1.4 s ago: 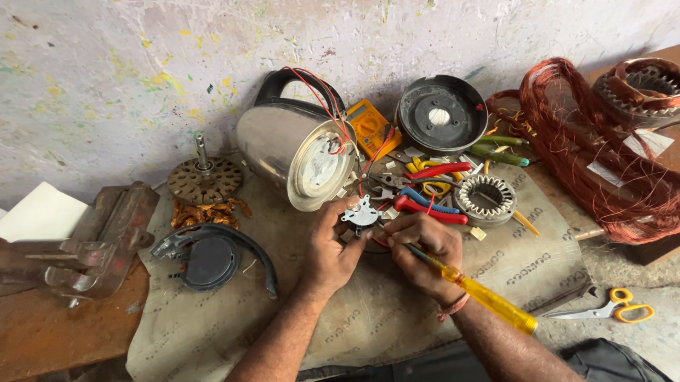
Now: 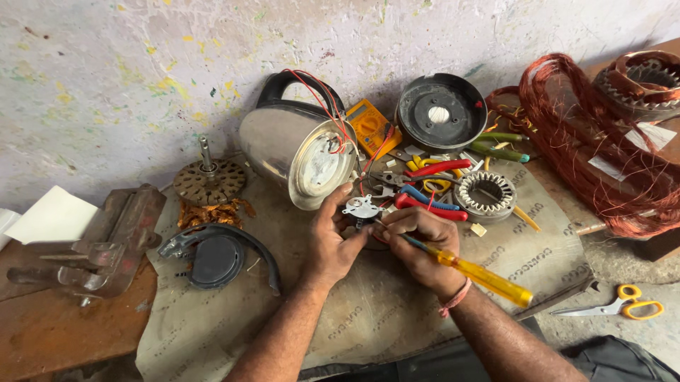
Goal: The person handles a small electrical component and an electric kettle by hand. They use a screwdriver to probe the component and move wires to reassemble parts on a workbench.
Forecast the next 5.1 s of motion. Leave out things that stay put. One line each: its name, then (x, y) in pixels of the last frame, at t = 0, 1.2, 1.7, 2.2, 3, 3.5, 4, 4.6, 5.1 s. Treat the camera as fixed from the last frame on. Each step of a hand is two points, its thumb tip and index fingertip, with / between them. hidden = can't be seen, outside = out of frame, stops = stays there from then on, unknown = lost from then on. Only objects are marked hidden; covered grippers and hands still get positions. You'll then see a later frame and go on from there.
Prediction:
small round metal and black thermostat: (361, 210) (366, 215) (368, 213) (366, 217) (361, 213) (354, 206) (356, 208) (362, 213) (339, 204)
yellow-handled screwdriver: (459, 265) (464, 237) (443, 273) (468, 230) (458, 247) (466, 254) (455, 255) (454, 238) (462, 223)
red and black kettle wires: (363, 183) (365, 186) (365, 185) (364, 187) (364, 185) (367, 188) (363, 184) (360, 186) (357, 198)
left hand: (370, 227)/(351, 185) (371, 230)/(350, 186) (369, 230)/(351, 185) (368, 233)/(349, 188) (369, 229)/(350, 188) (363, 222)/(340, 182) (365, 225)/(346, 184) (366, 230)/(348, 186) (356, 221)/(329, 184)
right hand: (390, 235)/(394, 235) (390, 228)/(398, 226) (384, 234)/(392, 233) (393, 228)/(402, 227) (385, 233)/(393, 231) (395, 231)/(404, 230) (383, 233)/(393, 234) (382, 228)/(389, 229) (399, 223)/(401, 226)

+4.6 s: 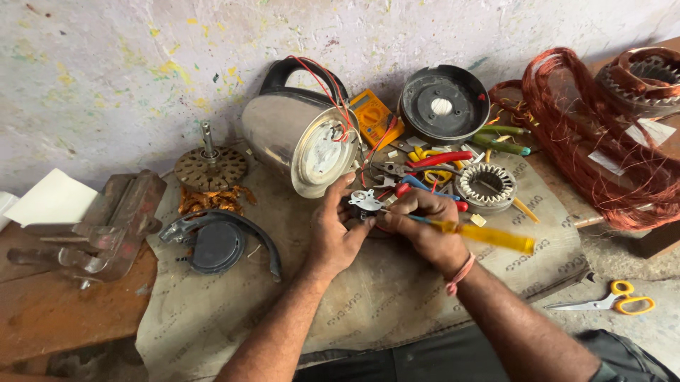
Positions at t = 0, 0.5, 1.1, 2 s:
small round metal and black thermostat: (364, 203) (342, 194) (353, 265) (338, 230)
yellow-handled screwdriver: (457, 228) (466, 213) (483, 202) (474, 199)
left hand: (369, 220)/(351, 176) (359, 211)/(332, 174) (323, 270)/(304, 215) (351, 258)/(308, 191)
right hand: (385, 218)/(392, 219) (402, 214)/(404, 216) (419, 198)/(418, 201) (413, 195)/(408, 193)

